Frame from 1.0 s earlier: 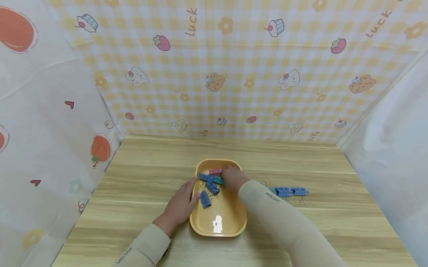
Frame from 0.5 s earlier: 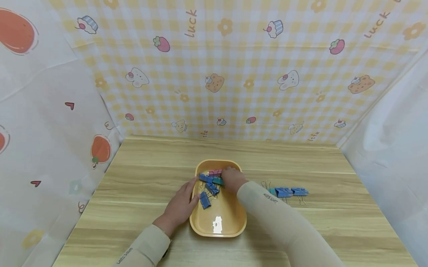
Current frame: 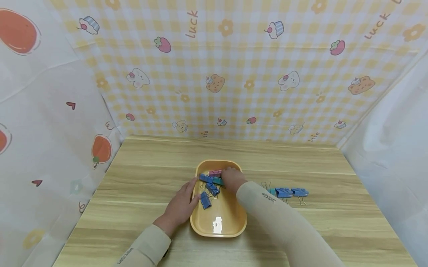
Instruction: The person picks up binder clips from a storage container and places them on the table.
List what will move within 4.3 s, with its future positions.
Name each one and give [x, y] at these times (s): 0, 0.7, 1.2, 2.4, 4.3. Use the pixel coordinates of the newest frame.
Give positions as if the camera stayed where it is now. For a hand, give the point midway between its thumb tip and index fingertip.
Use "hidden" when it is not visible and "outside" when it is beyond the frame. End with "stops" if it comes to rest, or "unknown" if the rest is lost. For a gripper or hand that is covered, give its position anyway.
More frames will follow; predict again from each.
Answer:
right hand: [224, 181] [223, 181] [224, 183] [227, 183] [267, 166]

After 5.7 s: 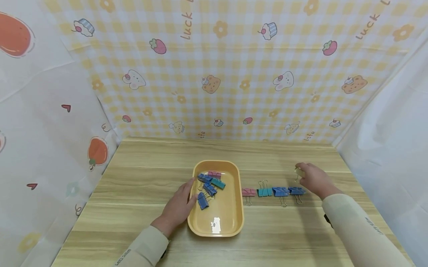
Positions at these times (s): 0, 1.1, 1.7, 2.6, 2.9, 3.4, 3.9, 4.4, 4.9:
yellow binder clip: [298, 172] [309, 187] [307, 188] [307, 189] [307, 189] [307, 189] [308, 190] stops
right hand: [298, 175] [306, 186] [306, 192] [307, 193] [306, 192] [306, 191] [306, 191] [307, 188] [296, 178]

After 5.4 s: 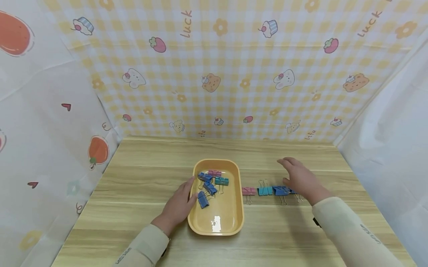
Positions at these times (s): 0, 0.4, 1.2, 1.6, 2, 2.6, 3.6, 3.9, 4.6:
right hand: [279, 171] [262, 167] [234, 170] [226, 172] [219, 179] [214, 183] [216, 187] stops

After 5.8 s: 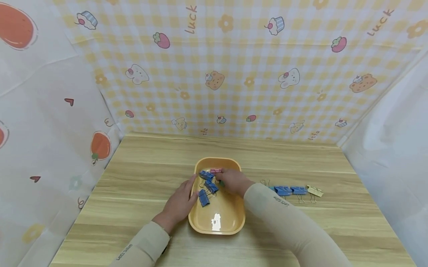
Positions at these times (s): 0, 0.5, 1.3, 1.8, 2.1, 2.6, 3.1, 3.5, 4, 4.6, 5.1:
teal binder clip: [221, 183] [224, 179] [234, 180] [241, 185] [244, 189] [250, 197] [253, 203] [253, 209] [251, 215] [249, 218] [248, 219]
right hand: [218, 186] [218, 180] [231, 183] [236, 189] [239, 193] [246, 197] [250, 205] [249, 212] [248, 218] [245, 220] [244, 220]

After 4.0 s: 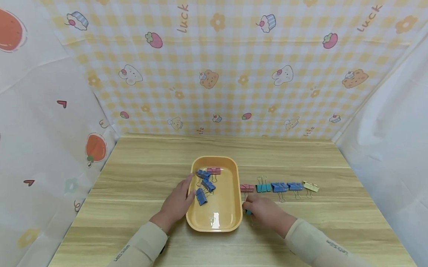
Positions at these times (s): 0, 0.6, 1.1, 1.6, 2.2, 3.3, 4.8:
right hand: [245, 215] [242, 217] [242, 217] [242, 217] [243, 217] [248, 215] [238, 191]

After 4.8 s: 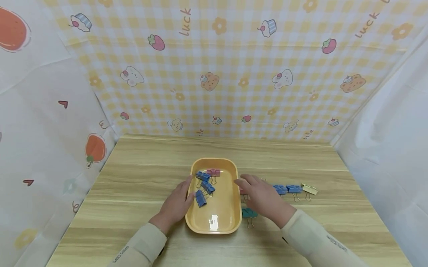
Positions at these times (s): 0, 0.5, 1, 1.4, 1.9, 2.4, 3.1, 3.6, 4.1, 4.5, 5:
right hand: [237, 193] [227, 187] [218, 182] [212, 182] [209, 180] [207, 180] [206, 177] [205, 177] [208, 179] stops

